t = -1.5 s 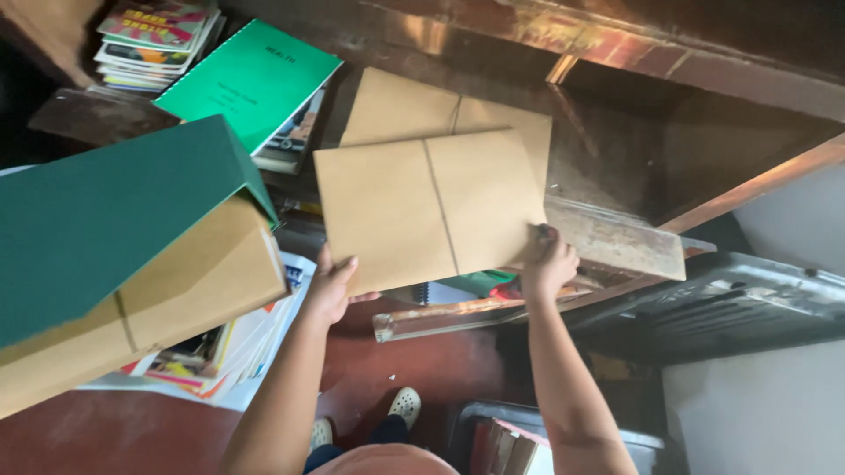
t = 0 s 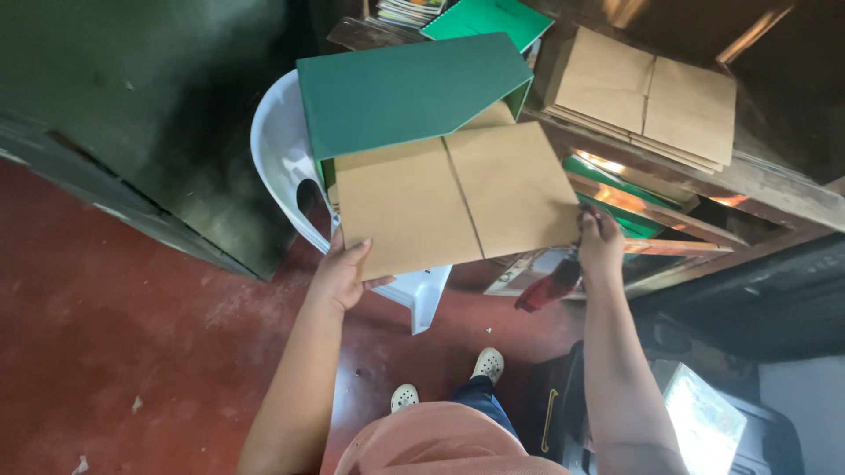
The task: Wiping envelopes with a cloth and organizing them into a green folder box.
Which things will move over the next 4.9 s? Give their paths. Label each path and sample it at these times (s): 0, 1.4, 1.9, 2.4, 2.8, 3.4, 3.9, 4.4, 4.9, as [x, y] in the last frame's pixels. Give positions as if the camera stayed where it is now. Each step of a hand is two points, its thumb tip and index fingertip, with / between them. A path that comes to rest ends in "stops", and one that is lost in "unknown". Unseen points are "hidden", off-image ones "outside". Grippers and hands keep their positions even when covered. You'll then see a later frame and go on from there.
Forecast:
red plaid cloth: [565, 268] [499, 180] [571, 209] [685, 223] [734, 144] [660, 117] [711, 182] [581, 111] [581, 95]
brown envelope with elastic cord: [458, 201] [429, 157] [439, 165] stops
brown envelope with elastic cord: [647, 95] [647, 95] [647, 95] [647, 95] [647, 95] [634, 120] [636, 140] [631, 146] [627, 147]
left hand: [367, 239]/[353, 218] [351, 197]/[321, 206] [434, 241]/[430, 239] [563, 210]/[564, 191] [568, 133]/[551, 120] [556, 135]/[536, 120] [568, 168]/[522, 159] [547, 170]/[552, 173] [546, 173]/[542, 167]
right hand: [585, 216]/[585, 211] [538, 136]/[537, 137] [622, 191]/[611, 190] [732, 207]/[731, 208] [767, 127]/[775, 129] [656, 147]/[657, 129] [698, 188]/[710, 189] [556, 151]/[579, 119] [582, 123]/[580, 110]

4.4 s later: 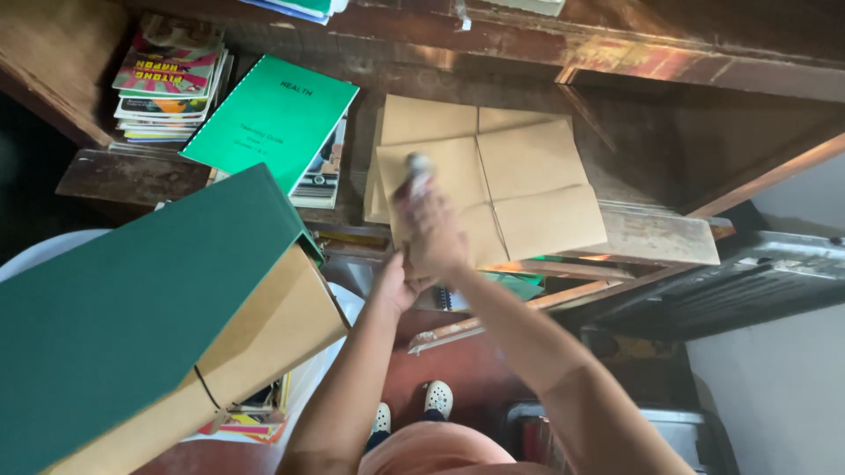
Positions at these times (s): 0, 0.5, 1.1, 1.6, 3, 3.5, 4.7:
red plaid cloth: [416, 182] [419, 147] [532, 141] [495, 148] [452, 231] [486, 256] outside
brown envelope with elastic cord: [490, 195] [480, 208] [477, 219] [484, 217] [484, 218] [489, 222] outside
left hand: [404, 247]/[413, 244] [397, 261]/[393, 251] [385, 261]/[382, 250] [386, 255]/[384, 246] [392, 251]/[400, 253] [396, 257]/[399, 254] [550, 290]/[549, 272]
right hand: [400, 235]/[415, 192] [428, 182]/[425, 163] [517, 199]/[529, 151] [492, 176]/[515, 150] [453, 271]/[447, 241] [489, 298]/[481, 279] outside

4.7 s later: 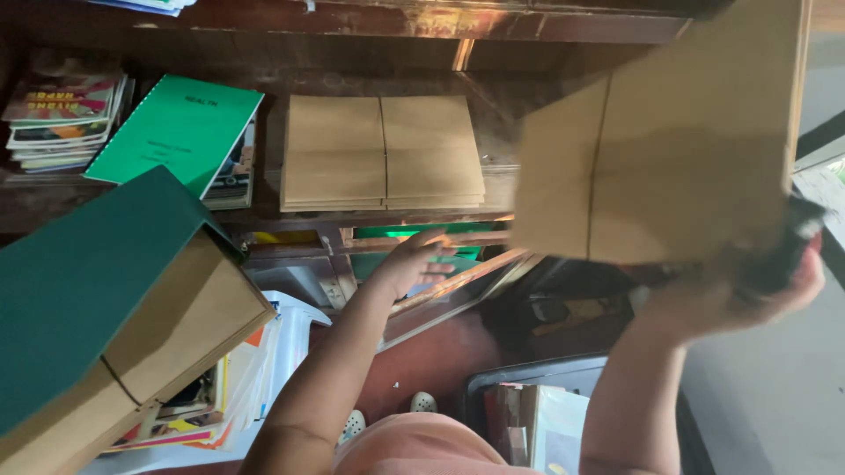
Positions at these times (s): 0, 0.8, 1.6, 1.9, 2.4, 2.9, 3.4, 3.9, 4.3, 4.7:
red plaid cloth: [784, 253] [316, 279] [390, 134] [364, 163] [437, 140] [446, 169] [360, 185] [326, 164] [308, 208] [358, 218]
brown envelope with elastic cord: [647, 158] [376, 188] [369, 187] [376, 190] [372, 196] [363, 188] [370, 192] stops
left hand: [440, 244]/[445, 232] [306, 253]/[313, 251] [308, 255]/[299, 244] [311, 259]/[300, 245] [308, 261]/[299, 249] [306, 257]/[297, 247] [309, 255]/[303, 251] [300, 266]/[295, 254] [292, 266]/[300, 258] [290, 262]/[303, 259]
right hand: [734, 251]/[792, 245] [332, 280]/[326, 271] [400, 154]/[403, 125] [352, 186]/[351, 161] [418, 159]/[428, 139] [437, 196]/[433, 171] [360, 209]/[349, 188] [312, 187]/[297, 161] [294, 233]/[274, 215] [336, 240]/[326, 215]

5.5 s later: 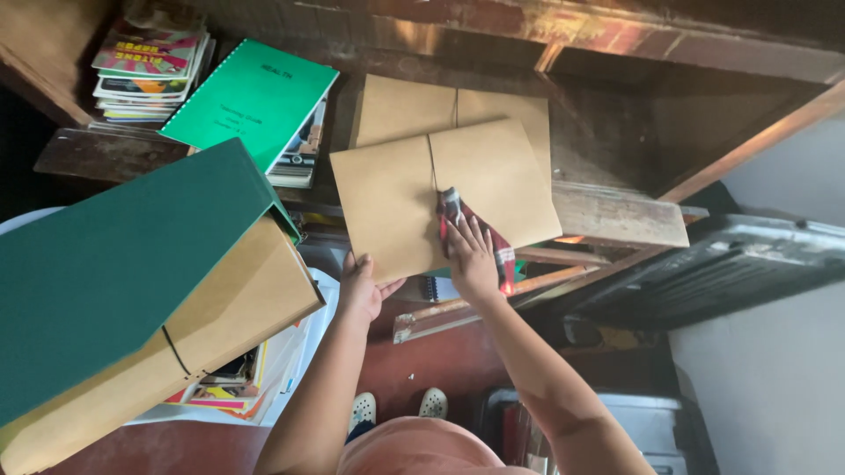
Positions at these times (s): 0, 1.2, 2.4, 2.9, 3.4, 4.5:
red plaid cloth: [470, 231] [508, 141] [595, 281] [516, 345] [394, 345] [342, 231]
brown envelope with elastic cord: [442, 199] [451, 199] [464, 273] [326, 398] [182, 429] [180, 325]
left hand: [364, 250]/[354, 242] [365, 250]/[360, 240] [367, 323]/[333, 287] outside/[200, 407] outside/[79, 462] [121, 380]/[47, 406]
right hand: [451, 249]/[449, 220] [476, 152]/[479, 133] [600, 280]/[610, 259] [521, 339]/[525, 319] [392, 329]/[397, 310] [347, 219]/[349, 203]

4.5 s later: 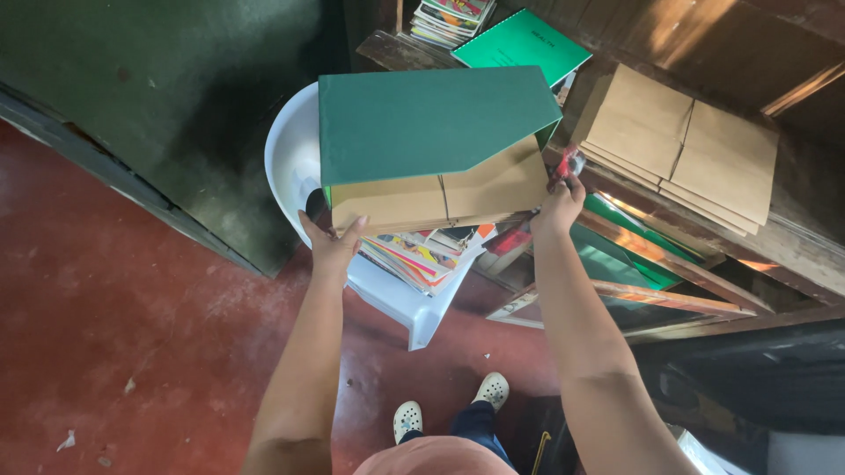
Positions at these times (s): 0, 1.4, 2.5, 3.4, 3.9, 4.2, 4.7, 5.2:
red plaid cloth: [552, 191] [693, 260] [722, 189] [697, 205] [629, 181] [555, 183] [554, 161] [690, 174]
brown envelope with elastic cord: [681, 142] [681, 142] [659, 173] [664, 194] [646, 201] [643, 206] [645, 211] [632, 211]
left hand: [365, 220]/[299, 218] [588, 249]/[587, 224] [591, 168]/[563, 156] [603, 220]/[574, 211] [572, 211]/[581, 219] [564, 228]/[569, 225] [562, 222]/[560, 223] [551, 226]/[544, 220]
right hand: [564, 183]/[571, 171] [746, 263]/[732, 251] [698, 204]/[708, 197] [683, 222]/[697, 209] [616, 209]/[624, 187] [563, 209]/[558, 187] [556, 177]/[556, 167] [668, 193]/[682, 180]

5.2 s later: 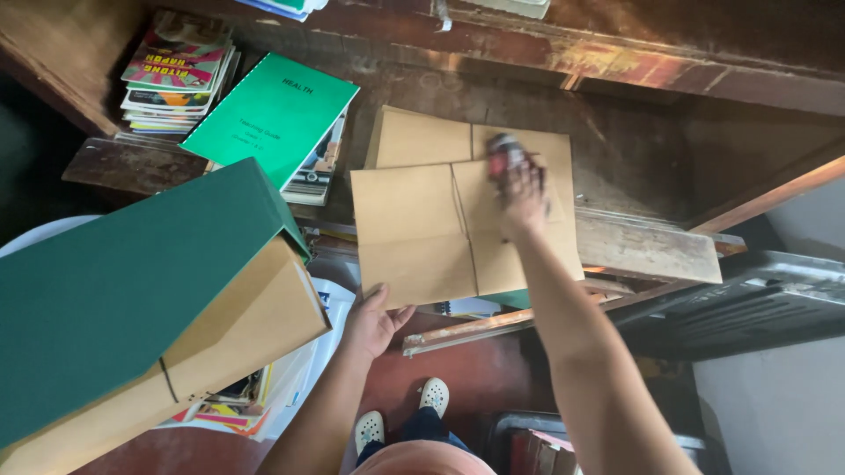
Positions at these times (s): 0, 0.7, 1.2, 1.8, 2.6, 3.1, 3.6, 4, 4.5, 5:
red plaid cloth: [510, 165] [516, 162] [552, 213] [382, 254] [433, 252] [534, 334] [520, 311] [547, 344] [489, 189] [543, 165]
brown envelope with elastic cord: [465, 230] [458, 227] [453, 226] [453, 235] [450, 255] [564, 215] [491, 253] [479, 236] stops
left hand: [383, 283]/[375, 278] [375, 282]/[366, 275] [375, 278]/[368, 270] [377, 288]/[391, 285] [356, 281]/[396, 262] [434, 255]/[403, 253] [397, 278]/[389, 273] [383, 271]/[375, 261] stops
right hand: [495, 193]/[506, 173] [508, 188]/[513, 167] [527, 250]/[538, 222] [397, 289]/[393, 273] [447, 305]/[443, 271] [584, 301]/[592, 299] [545, 276]/[538, 286] [556, 311]/[561, 316] [485, 223]/[484, 202] [523, 191]/[537, 173]

